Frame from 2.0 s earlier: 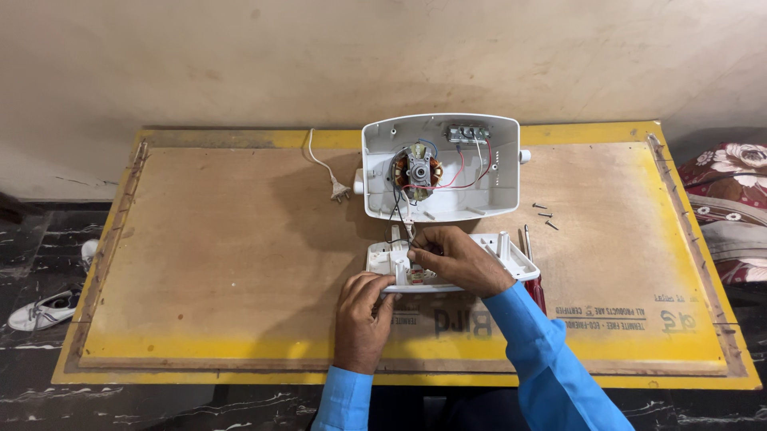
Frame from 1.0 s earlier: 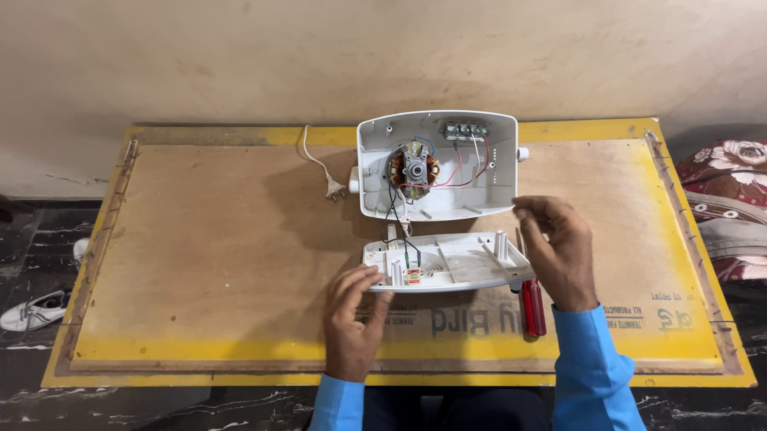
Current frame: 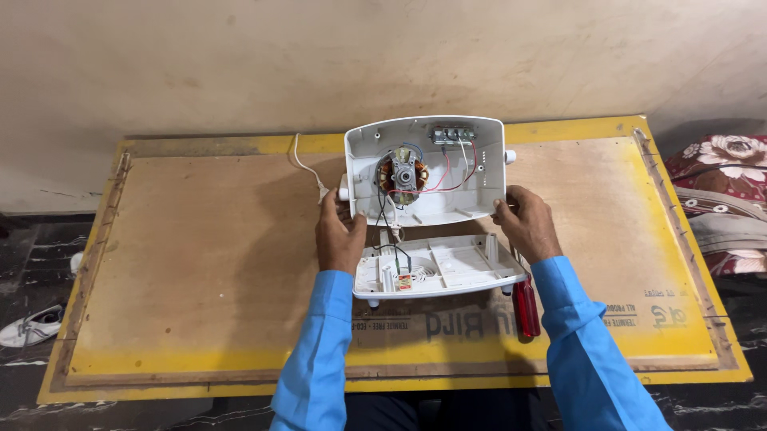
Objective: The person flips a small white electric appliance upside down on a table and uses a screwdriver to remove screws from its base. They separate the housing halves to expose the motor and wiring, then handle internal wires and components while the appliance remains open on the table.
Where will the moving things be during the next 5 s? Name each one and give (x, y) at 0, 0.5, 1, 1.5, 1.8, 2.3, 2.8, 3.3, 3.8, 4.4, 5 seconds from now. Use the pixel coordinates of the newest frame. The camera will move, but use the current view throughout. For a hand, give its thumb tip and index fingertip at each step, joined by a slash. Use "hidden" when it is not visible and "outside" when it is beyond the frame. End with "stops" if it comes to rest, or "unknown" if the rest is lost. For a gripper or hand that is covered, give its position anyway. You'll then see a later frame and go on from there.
red-handled screwdriver: (523, 293) (523, 293) (523, 293) (523, 293) (523, 293) (523, 293) (523, 293) (519, 278) (537, 271) (574, 264) (509, 211)
left hand: (360, 212)/(339, 188) (358, 215)/(339, 191) (357, 213)/(340, 190) (357, 211)/(343, 191) (358, 215)/(344, 196) (359, 214)/(345, 197) (331, 254)/(342, 243) (347, 284)/(346, 259) (354, 281)/(349, 263) (347, 253)/(346, 245) (350, 240)/(352, 229)
right hand: (499, 201)/(499, 196) (499, 203)/(498, 198) (497, 202)/(495, 199) (498, 204)/(497, 202) (498, 203)/(497, 202) (498, 202)/(497, 202) (523, 239)/(530, 227) (513, 302)/(530, 285) (540, 298)/(541, 288) (601, 278)/(618, 267) (535, 227)/(557, 211)

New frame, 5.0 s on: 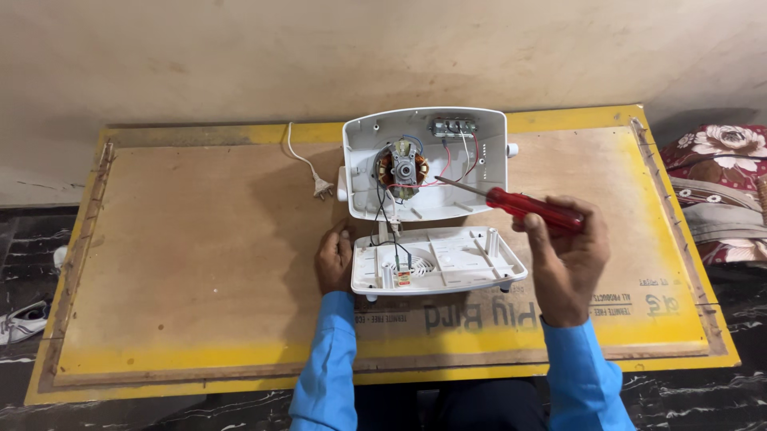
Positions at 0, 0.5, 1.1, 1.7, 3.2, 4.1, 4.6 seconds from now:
red-handled screwdriver: (509, 202) (479, 185) (471, 186) (475, 183) (495, 161) (523, 160) (521, 149)
right hand: (531, 217)/(552, 201) (492, 199)/(514, 178) (479, 199)/(499, 178) (483, 195)/(505, 175) (496, 177)/(518, 157) (526, 175)/(554, 158) (526, 161)/(549, 144)

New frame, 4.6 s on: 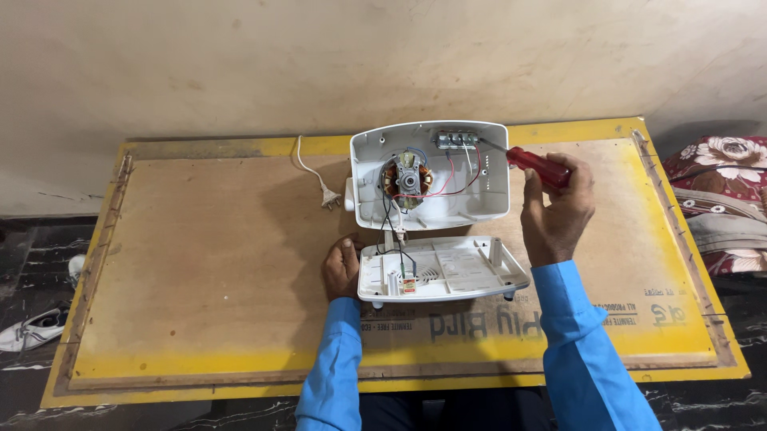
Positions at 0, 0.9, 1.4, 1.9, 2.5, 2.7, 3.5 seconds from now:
red-handled screwdriver: (524, 160) (513, 147) (472, 155) (437, 151) (408, 179) (409, 188) (600, 265)
right hand: (530, 173)/(552, 156) (519, 162)/(543, 143) (483, 169)/(501, 149) (449, 167)/(463, 144) (421, 191)/(430, 167) (420, 203)/(429, 176) (609, 291)/(628, 295)

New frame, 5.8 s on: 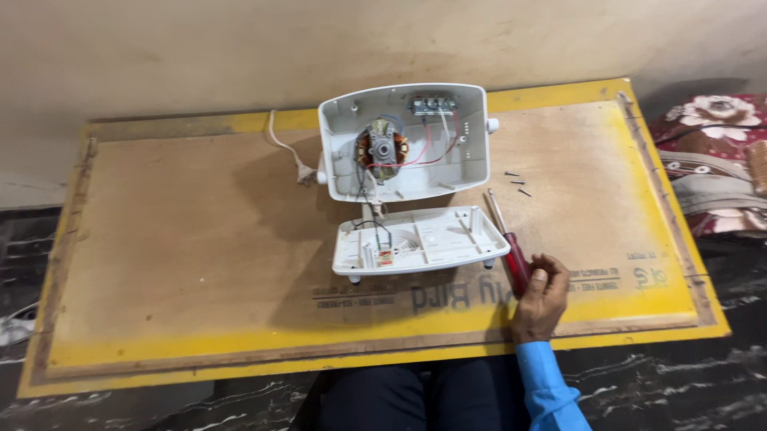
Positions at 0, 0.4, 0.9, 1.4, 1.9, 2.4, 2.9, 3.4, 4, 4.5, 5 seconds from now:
white plastic base cover: (419, 241) (419, 241) (419, 241) (432, 238) (432, 234) (431, 237) (431, 238) (431, 238) (430, 243) (431, 248) (431, 252)
left hand: outside (379, 265)/(369, 252) (386, 225)/(371, 222) (399, 233)/(386, 237) (395, 229)/(386, 234) (389, 235)/(385, 235) (387, 233)/(383, 236) (385, 230)/(380, 231) (373, 219)/(370, 221) (374, 222)/(377, 224) (371, 219)/(377, 220)
right hand: (541, 267)/(542, 256) (550, 264)/(540, 256) (546, 265)/(548, 251) (419, 280)/(418, 245) (414, 275)/(406, 239) (401, 246)/(404, 236) (398, 250)/(402, 240) (400, 256)/(402, 245) (399, 266)/(399, 254) (398, 275)/(400, 260) (401, 281)/(399, 260)

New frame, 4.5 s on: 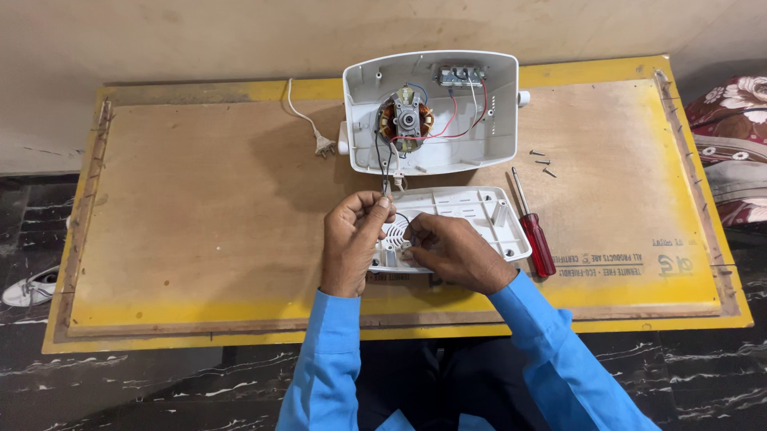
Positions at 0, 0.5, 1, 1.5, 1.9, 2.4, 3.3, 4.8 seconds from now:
black wires: (388, 194) (390, 194) (395, 194) (398, 189) (404, 190) (410, 187) stops
left hand: (387, 200)/(391, 203) (384, 197)/(391, 199) (389, 198)/(394, 196) (398, 197)/(401, 193) (401, 203)/(399, 190) (406, 204)/(404, 190) (408, 195)/(402, 188) (387, 308)/(374, 277)
right hand: (410, 255)/(411, 240) (412, 261)/(411, 240) (414, 234)/(418, 221) (397, 188)/(394, 187) (409, 181)/(404, 188) (424, 174)/(413, 181) (420, 177)/(413, 181) (419, 188)/(414, 189)

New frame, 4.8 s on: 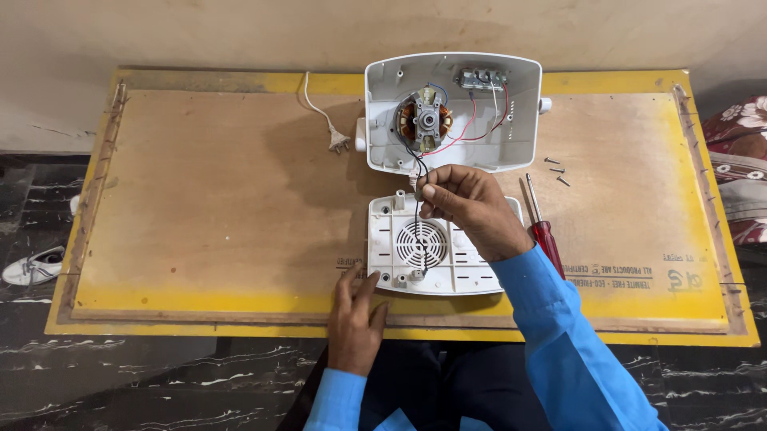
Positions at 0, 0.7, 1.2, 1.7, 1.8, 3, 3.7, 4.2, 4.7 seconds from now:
white plastic base cover: (446, 245) (455, 220) stops
left hand: (387, 307)/(376, 276) (394, 246)/(387, 229) (397, 240)/(390, 222) (397, 239)/(390, 221) (398, 238)/(391, 221) (399, 240)/(392, 223) (398, 239)/(390, 222) (399, 240)/(391, 224) (401, 244)/(393, 228)
right hand: (428, 189)/(422, 190) (418, 199)/(417, 201) (422, 202)/(421, 198) (424, 202)/(424, 197) (425, 200)/(426, 196) (427, 204)/(426, 200) (426, 202)/(427, 198) (425, 203)/(430, 201) (427, 210)/(425, 199)

